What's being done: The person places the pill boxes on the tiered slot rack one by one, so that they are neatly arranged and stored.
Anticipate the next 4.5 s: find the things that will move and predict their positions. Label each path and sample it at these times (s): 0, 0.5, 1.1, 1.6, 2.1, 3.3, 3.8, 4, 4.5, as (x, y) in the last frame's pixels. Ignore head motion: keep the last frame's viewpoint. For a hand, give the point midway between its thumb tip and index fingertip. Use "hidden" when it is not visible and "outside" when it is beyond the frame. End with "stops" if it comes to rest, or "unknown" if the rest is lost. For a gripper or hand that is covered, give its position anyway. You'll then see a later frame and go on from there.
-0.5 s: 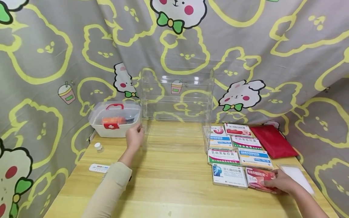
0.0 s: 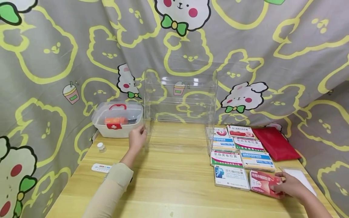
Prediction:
red pill box: (266, 183) (271, 174) (241, 124) (214, 101) (188, 80) (169, 70) (166, 74) (166, 75) (160, 75)
right hand: (276, 183) (283, 171) (257, 121) (230, 96) (201, 75) (180, 64) (179, 65) (178, 68) (173, 67)

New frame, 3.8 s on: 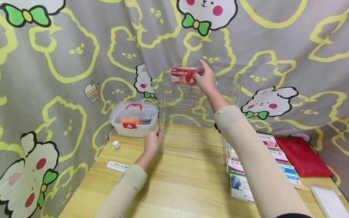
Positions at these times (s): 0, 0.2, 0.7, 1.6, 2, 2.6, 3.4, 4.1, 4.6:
white pill box with blue head picture: (242, 188) (242, 188) (242, 188) (242, 188) (242, 188) (242, 188) (251, 190) (252, 193) (253, 199)
right hand: (198, 66) (197, 69) (192, 68) (195, 85) (231, 120) (253, 166) (261, 193) (260, 192) (262, 199)

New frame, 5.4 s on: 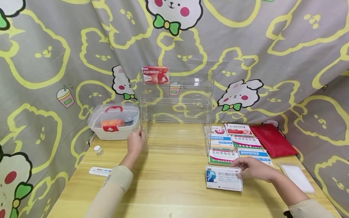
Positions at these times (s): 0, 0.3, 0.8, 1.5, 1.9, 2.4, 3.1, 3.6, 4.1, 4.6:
white pill box with blue head picture: (224, 179) (220, 168) (215, 129) (198, 77) (187, 65) (191, 69) (192, 75) stops
right hand: (235, 173) (234, 162) (231, 125) (216, 70) (201, 58) (204, 61) (206, 67) (206, 69) (205, 67) (233, 82)

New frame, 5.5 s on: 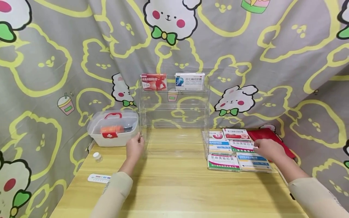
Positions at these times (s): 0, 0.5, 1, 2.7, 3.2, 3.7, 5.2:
white, blue and orange pill box: (254, 162) (253, 162) (252, 162) (256, 171) (258, 174) (259, 168) (210, 98)
right hand: (256, 150) (257, 163) (257, 162) (263, 169) (270, 172) (271, 163) (230, 93)

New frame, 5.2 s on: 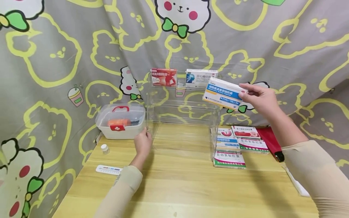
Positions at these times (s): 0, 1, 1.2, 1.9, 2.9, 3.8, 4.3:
white, blue and orange pill box: (224, 94) (184, 88) (181, 89) (171, 93) (165, 94) stops
right hand: (242, 90) (195, 82) (191, 83) (180, 88) (177, 87) (211, 87) (244, 123)

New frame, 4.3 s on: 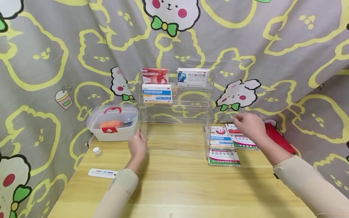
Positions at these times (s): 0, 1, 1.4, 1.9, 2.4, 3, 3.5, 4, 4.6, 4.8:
white, green and magenta pill box: (224, 157) (223, 158) (224, 162) (225, 156) (236, 129) (218, 96) (194, 82) (188, 87) (185, 94) (185, 94)
right hand: (236, 121) (231, 158) (234, 160) (238, 155) (252, 130) (236, 94) (212, 79) (203, 82) (204, 93) (204, 92)

